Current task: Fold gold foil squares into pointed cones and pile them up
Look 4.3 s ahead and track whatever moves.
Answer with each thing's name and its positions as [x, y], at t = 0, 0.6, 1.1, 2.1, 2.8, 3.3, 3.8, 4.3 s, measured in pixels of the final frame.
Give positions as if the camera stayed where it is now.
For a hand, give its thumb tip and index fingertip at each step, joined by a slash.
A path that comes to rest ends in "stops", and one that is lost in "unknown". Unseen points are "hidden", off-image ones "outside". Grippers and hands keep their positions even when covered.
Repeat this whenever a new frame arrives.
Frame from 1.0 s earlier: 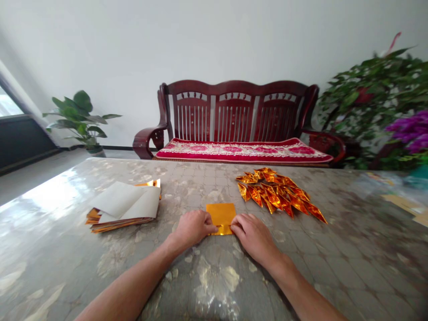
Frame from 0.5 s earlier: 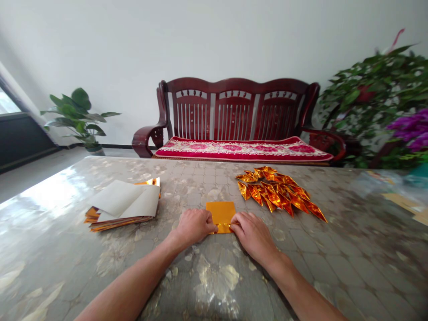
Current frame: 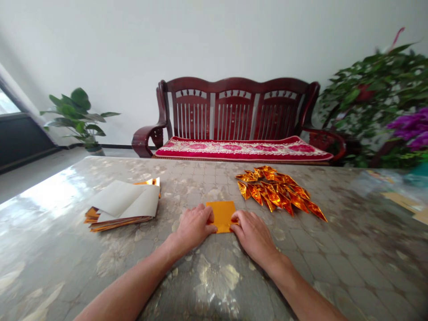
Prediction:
left hand: [215, 227]/[212, 222] [217, 244]/[221, 240] [209, 246]/[217, 237] [218, 236]/[221, 235] [220, 217]/[225, 221] [214, 221]/[217, 217] [215, 220]/[220, 216] [215, 228]/[210, 233]
right hand: [234, 224]/[234, 222] [233, 224]/[233, 227] [230, 225]/[234, 225] [241, 221]/[242, 225] [232, 226]/[230, 210] [243, 222]/[229, 215] [234, 227]/[223, 223] [231, 230]/[230, 232]

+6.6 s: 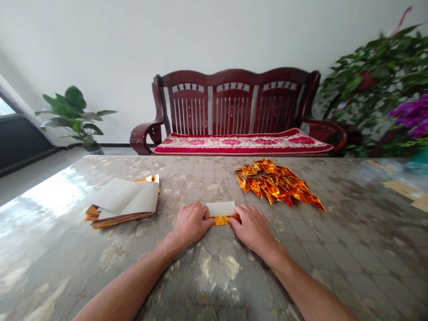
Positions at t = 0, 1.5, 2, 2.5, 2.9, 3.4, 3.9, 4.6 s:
left hand: [211, 219]/[206, 221] [218, 235]/[222, 230] [205, 237]/[209, 235] [207, 222]/[212, 213] [213, 221]/[219, 219] [213, 220]/[215, 221] [211, 219]/[212, 221] [212, 219]/[211, 222]
right hand: [232, 217]/[236, 220] [230, 217]/[231, 204] [240, 217]/[236, 205] [235, 219]/[232, 214] [235, 222]/[229, 211] [233, 224]/[227, 210] [231, 230]/[222, 215] [229, 229]/[221, 220]

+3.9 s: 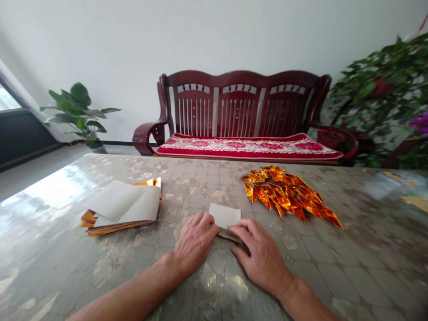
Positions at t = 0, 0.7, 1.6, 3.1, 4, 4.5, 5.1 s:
gold foil paper square: [225, 221] [226, 223] [227, 229] [223, 234] [219, 231] [219, 229] [224, 235]
left hand: [215, 231]/[216, 234] [217, 232]/[215, 234] [214, 248]/[231, 241] [216, 252]/[226, 242] unknown
right hand: [238, 245]/[228, 228] [235, 244]/[227, 233] [247, 239]/[232, 240] [234, 224]/[221, 219] [227, 231]/[221, 233] [227, 231]/[221, 233] [243, 240]/[230, 238]

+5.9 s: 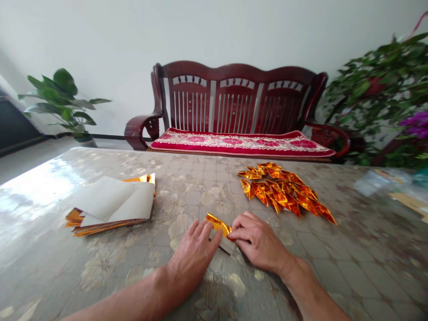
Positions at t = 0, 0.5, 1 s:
gold foil paper square: [222, 234] [221, 233] [218, 226]
left hand: [211, 244]/[222, 237] [208, 242]/[222, 235] [221, 237]/[219, 236]
right hand: [235, 237]/[227, 240] [247, 238]/[227, 242] [235, 246]/[219, 257]

